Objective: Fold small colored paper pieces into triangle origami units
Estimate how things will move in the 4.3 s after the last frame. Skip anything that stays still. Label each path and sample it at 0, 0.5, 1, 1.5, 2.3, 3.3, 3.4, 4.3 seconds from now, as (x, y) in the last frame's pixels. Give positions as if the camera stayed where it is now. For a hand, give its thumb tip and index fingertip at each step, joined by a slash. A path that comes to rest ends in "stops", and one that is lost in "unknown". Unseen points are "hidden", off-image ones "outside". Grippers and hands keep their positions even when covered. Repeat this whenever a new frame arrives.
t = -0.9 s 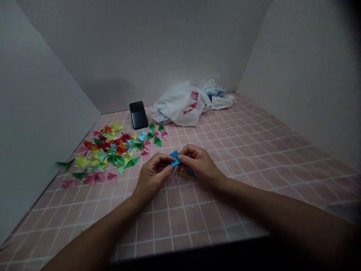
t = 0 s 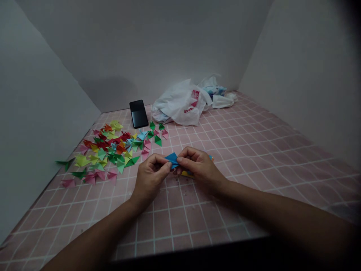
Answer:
left hand: (172, 163)/(168, 165) (170, 162)/(165, 165) (169, 162)/(164, 165) (169, 162)/(165, 165) (172, 162)/(163, 158) (170, 161)/(163, 153) (168, 158)/(164, 153) (176, 164)/(171, 163)
right hand: (175, 159)/(180, 163) (174, 158)/(178, 162) (172, 163)/(176, 162) (173, 163)/(178, 162) (173, 164)/(177, 155) (175, 163)/(179, 154) (176, 163)/(179, 153) (173, 164)/(175, 161)

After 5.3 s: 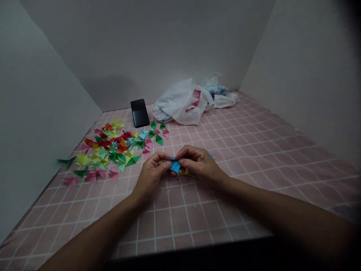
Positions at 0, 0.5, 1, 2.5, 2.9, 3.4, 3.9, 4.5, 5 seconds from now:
left hand: (174, 162)/(171, 159) (174, 161)/(173, 160) (175, 160)/(174, 160) (170, 164)/(169, 162) (171, 160)/(171, 163) (175, 163)/(171, 161) (175, 163)/(171, 161) (173, 161)/(167, 153) (172, 157)/(170, 156)

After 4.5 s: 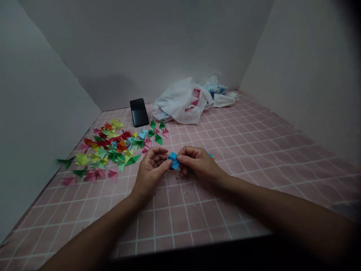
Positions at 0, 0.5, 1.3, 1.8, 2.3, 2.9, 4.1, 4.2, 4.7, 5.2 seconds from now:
left hand: (173, 160)/(166, 152) (171, 157)/(169, 155) (177, 163)/(176, 161) (176, 161)/(173, 161) (174, 160)/(172, 162) (173, 157)/(172, 166) (167, 156)/(165, 164) (168, 156)/(165, 164) (169, 156)/(166, 164) (171, 158)/(170, 164)

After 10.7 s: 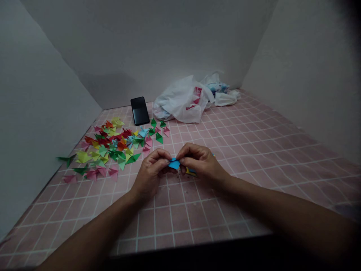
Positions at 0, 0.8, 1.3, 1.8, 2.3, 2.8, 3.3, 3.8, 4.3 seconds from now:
right hand: (179, 162)/(180, 161) (176, 156)/(178, 158) stops

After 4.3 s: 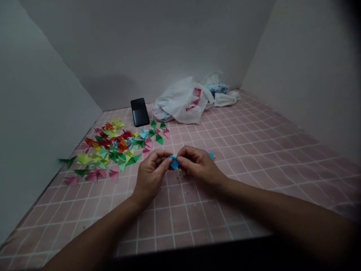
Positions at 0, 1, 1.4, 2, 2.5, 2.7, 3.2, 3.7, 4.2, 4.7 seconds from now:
left hand: (173, 158)/(171, 156) (176, 161)/(174, 159) (177, 162)/(174, 160) (176, 163)/(175, 161) (177, 163)/(176, 161) (175, 162)/(174, 161) (173, 160)/(172, 162) (171, 157)/(171, 162) (173, 157)/(171, 164) (176, 160)/(175, 166)

